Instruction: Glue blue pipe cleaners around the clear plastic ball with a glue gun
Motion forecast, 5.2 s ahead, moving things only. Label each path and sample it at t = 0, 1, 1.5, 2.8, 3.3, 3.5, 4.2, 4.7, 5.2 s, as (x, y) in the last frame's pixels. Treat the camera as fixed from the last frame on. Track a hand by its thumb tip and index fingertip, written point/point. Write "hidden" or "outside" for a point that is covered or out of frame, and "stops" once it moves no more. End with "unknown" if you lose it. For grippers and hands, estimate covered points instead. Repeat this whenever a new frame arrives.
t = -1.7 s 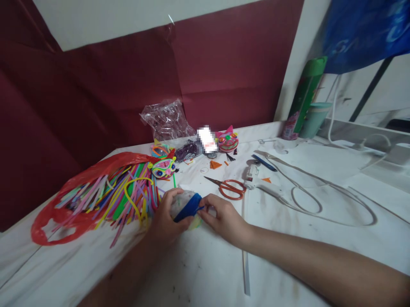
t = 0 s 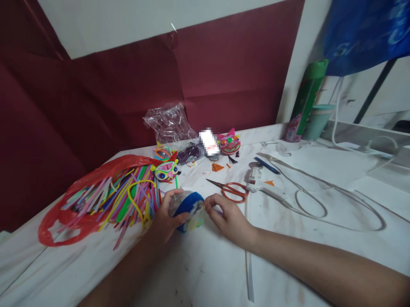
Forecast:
clear plastic ball with blue band: (188, 211) (182, 204) (179, 204) (186, 208) (190, 209) (194, 209) (190, 208) stops
white hot glue gun: (254, 177) (254, 177) (254, 177) (253, 174) (251, 168) (245, 189) (233, 220) stops
left hand: (188, 213)/(182, 193) (169, 196)/(171, 194) (171, 198)/(169, 192) (183, 205)/(176, 191) (188, 209)/(181, 192) (191, 215)/(183, 194) stops
right hand: (208, 208)/(204, 210) (206, 218)/(203, 224) (207, 222)/(205, 229) (261, 190)/(260, 184) (261, 181)/(252, 185) (251, 200)/(247, 211) (242, 230)/(250, 237) (242, 228)/(252, 235) (242, 228)/(252, 235)

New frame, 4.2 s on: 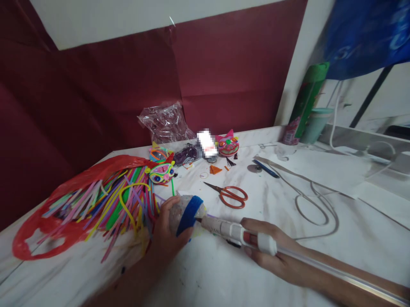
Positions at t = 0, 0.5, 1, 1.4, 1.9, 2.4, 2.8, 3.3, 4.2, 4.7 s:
white hot glue gun: (234, 233) (236, 229) (235, 231) (236, 228) (236, 231) (236, 234) (237, 234) (237, 231) (237, 230) (242, 202)
left hand: (188, 224)/(178, 200) (188, 224)/(178, 200) (188, 224)/(178, 200) (188, 223)/(178, 200) (188, 223)/(178, 201) (189, 222)/(177, 199) (189, 223)/(177, 200) (190, 222)/(178, 199) (188, 222)/(177, 199) (183, 216)/(173, 198)
right hand: (244, 244)/(253, 252) (244, 240)/(255, 249) (244, 241)/(255, 249) (245, 239)/(256, 249) (244, 241)/(257, 249) (243, 245)/(255, 252) (243, 244)/(259, 253) (244, 241)/(257, 250) (244, 244)/(256, 252) (248, 213)/(251, 219)

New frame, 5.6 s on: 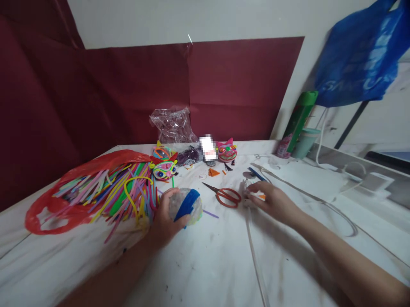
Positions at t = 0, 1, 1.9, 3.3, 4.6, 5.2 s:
left hand: (186, 214)/(179, 191) (189, 219)/(186, 196) (189, 231)/(192, 196) (181, 200)/(176, 190) (187, 215)/(182, 196) (186, 212)/(180, 194)
right hand: (251, 196)/(246, 193) (198, 217)/(199, 200) (201, 214)/(201, 200) (212, 207)/(210, 209) (205, 223)/(193, 217) (205, 223)/(193, 214)

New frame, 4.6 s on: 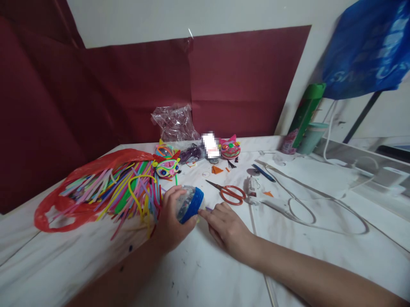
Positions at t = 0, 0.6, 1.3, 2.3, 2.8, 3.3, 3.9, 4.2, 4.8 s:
left hand: (191, 213)/(186, 193) (190, 210)/(183, 191) (191, 211)/(185, 193) (189, 206)/(181, 191) (192, 210)/(185, 192) (191, 210)/(186, 193) (192, 210)/(184, 191) (188, 204)/(179, 189) (185, 201)/(180, 190)
right hand: (209, 221)/(197, 214) (210, 221)/(197, 211) (207, 223)/(195, 213) (213, 199)/(215, 211) (209, 221)/(197, 214) (206, 226)/(195, 213) (204, 215)/(199, 208) (213, 199)/(214, 208) (208, 205)/(212, 212)

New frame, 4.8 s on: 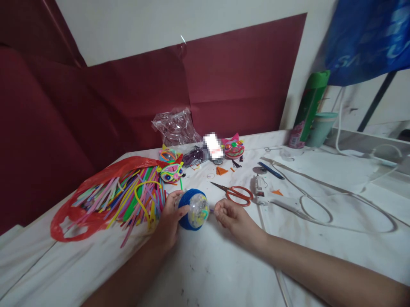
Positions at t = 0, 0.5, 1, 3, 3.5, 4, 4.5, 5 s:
clear plastic ball with blue band: (193, 210) (200, 226) (193, 217) (184, 208) (189, 215) (196, 217) stops
long blue pipe cleaner: hidden hidden hidden outside (247, 187) (253, 196) (255, 198) (257, 193)
left hand: (190, 206)/(184, 194) (206, 247)/(201, 218) (199, 229)/(192, 205) (187, 202)/(183, 191) (189, 216)/(186, 196) (194, 218)/(191, 197) (194, 219)/(191, 198) (196, 215)/(191, 199)
right hand: (212, 209)/(217, 216) (215, 188)/(222, 192) (179, 171)/(185, 174) unknown

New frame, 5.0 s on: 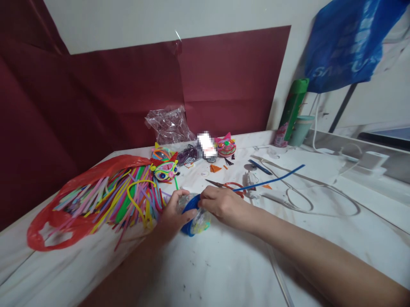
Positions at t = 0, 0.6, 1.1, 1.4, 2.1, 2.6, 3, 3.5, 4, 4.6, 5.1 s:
clear plastic ball with blue band: (195, 214) (193, 215) (193, 215) (193, 215) (193, 213) (193, 215) (194, 215) (195, 202) (189, 199) (185, 196) (183, 197)
white hot glue gun: (251, 181) (251, 181) (251, 181) (251, 181) (251, 181) (251, 181) (251, 181) (251, 181) (251, 181) (254, 185) (256, 189)
long blue pipe cleaner: (253, 186) (243, 191) (236, 193) (237, 192) (234, 191) (234, 189) (230, 189) (234, 185) (218, 184) stops
left hand: (195, 211)/(188, 196) (192, 211)/(186, 196) (192, 211)/(186, 196) (193, 212)/(187, 196) (193, 206)/(189, 195) (192, 207)/(186, 195) (189, 201)/(188, 194) (193, 216)/(184, 186) (189, 204)/(179, 186) (184, 194)/(177, 185) (184, 195)/(176, 186)
right hand: (203, 204)/(201, 211) (204, 202)/(202, 205) (203, 205)/(202, 207) (202, 206)/(201, 207) (203, 204)/(202, 205) (200, 219)/(192, 201) (200, 232)/(187, 197) (205, 204)/(200, 182) (209, 186)/(206, 179) (258, 187)/(254, 183) (270, 195)/(266, 193)

